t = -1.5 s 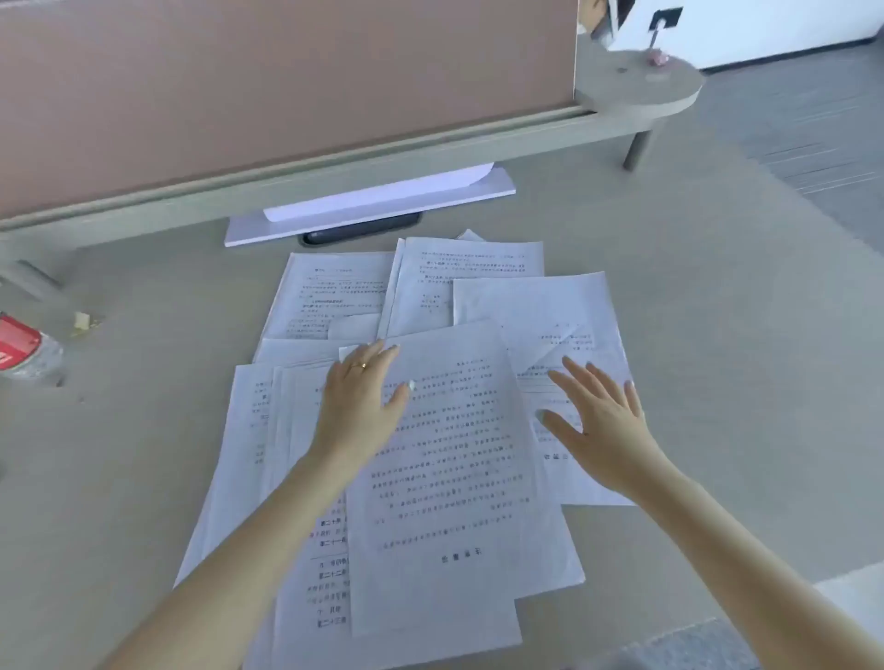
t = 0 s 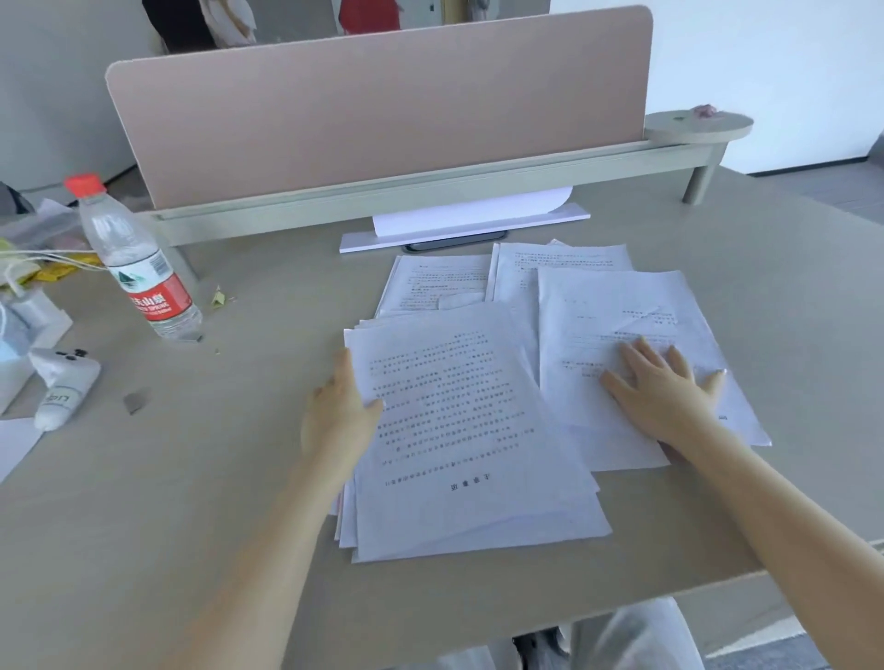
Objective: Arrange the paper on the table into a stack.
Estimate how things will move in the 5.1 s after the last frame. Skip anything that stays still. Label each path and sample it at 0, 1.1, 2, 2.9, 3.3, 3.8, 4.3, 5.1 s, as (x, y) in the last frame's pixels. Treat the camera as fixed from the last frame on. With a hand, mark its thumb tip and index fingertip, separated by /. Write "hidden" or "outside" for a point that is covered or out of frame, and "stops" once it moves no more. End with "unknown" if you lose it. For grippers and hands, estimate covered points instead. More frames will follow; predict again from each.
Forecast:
stack of printed white paper: (483, 407) (512, 321) (534, 324) (507, 327) (521, 333) (568, 342) (548, 360) (516, 418)
left hand: (375, 397)/(355, 352) (432, 300)/(435, 288) (479, 301)/(483, 291) (447, 292)/(458, 290) (456, 289)/(459, 283) (507, 292)/(462, 278) (481, 295)/(469, 309) (456, 392)/(464, 371)
right hand: (606, 371)/(616, 349) (662, 310)/(647, 306) (627, 365)/(627, 332) (600, 295)/(605, 291) (670, 276)/(646, 287) (623, 348)/(622, 333) (602, 375)/(604, 344) (584, 387)/(612, 333)

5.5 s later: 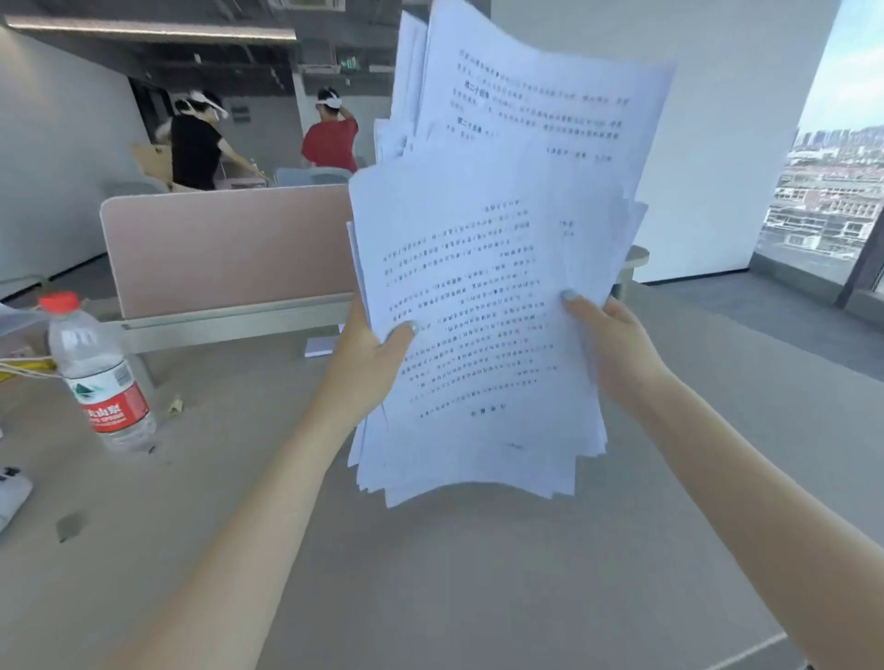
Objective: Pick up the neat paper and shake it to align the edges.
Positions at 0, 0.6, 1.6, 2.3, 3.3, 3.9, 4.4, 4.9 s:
stack of printed white paper: (486, 290) (474, 301) (477, 343) (459, 331) (461, 356) (465, 320) (488, 310) (506, 381)
left hand: (417, 313)/(405, 276) (399, 280)/(379, 267) (390, 335)/(389, 323) (373, 309)/(386, 296) (382, 272)/(399, 277) (396, 313)/(405, 311) (429, 329)/(440, 323) (451, 456)/(451, 450)
right hand: (563, 292)/(546, 296) (516, 306)/(514, 310) (515, 357)/(511, 360) (523, 304)/(510, 295) (515, 316)/(508, 313) (515, 321)/(506, 320) (537, 316)/(526, 314) (541, 418)/(534, 420)

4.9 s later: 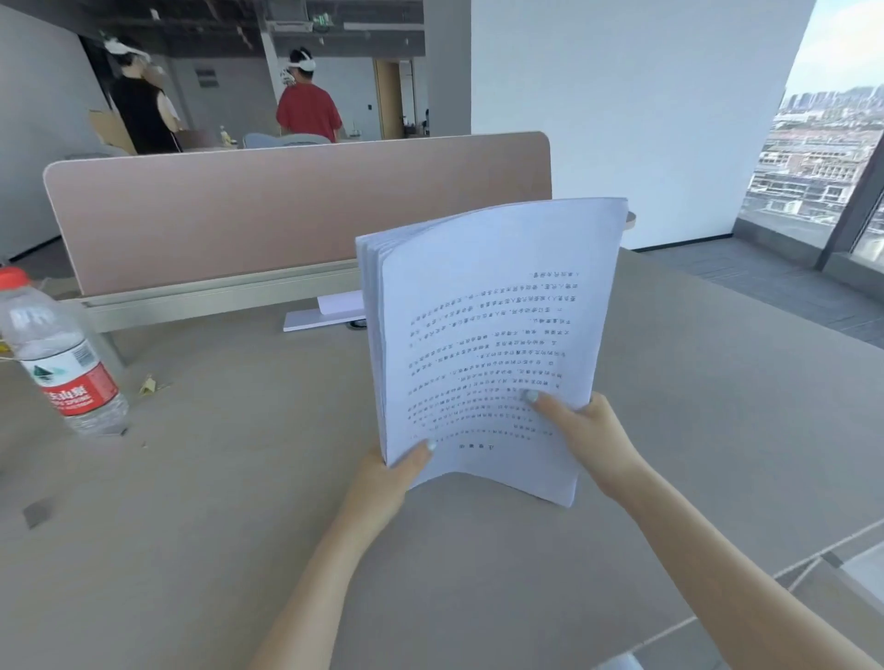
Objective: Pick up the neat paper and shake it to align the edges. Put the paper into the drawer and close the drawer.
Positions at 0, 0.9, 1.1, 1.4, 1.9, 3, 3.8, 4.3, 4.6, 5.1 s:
stack of printed white paper: (490, 352) outside outside outside outside outside outside stops
left hand: (434, 430)/(434, 424) (827, 574)/(826, 557) outside outside outside outside outside/(859, 521) (870, 607)/(855, 541) (866, 610)/(853, 547) (869, 605)/(866, 544)
right hand: (526, 388)/(519, 391) outside outside outside outside outside outside outside outside outside

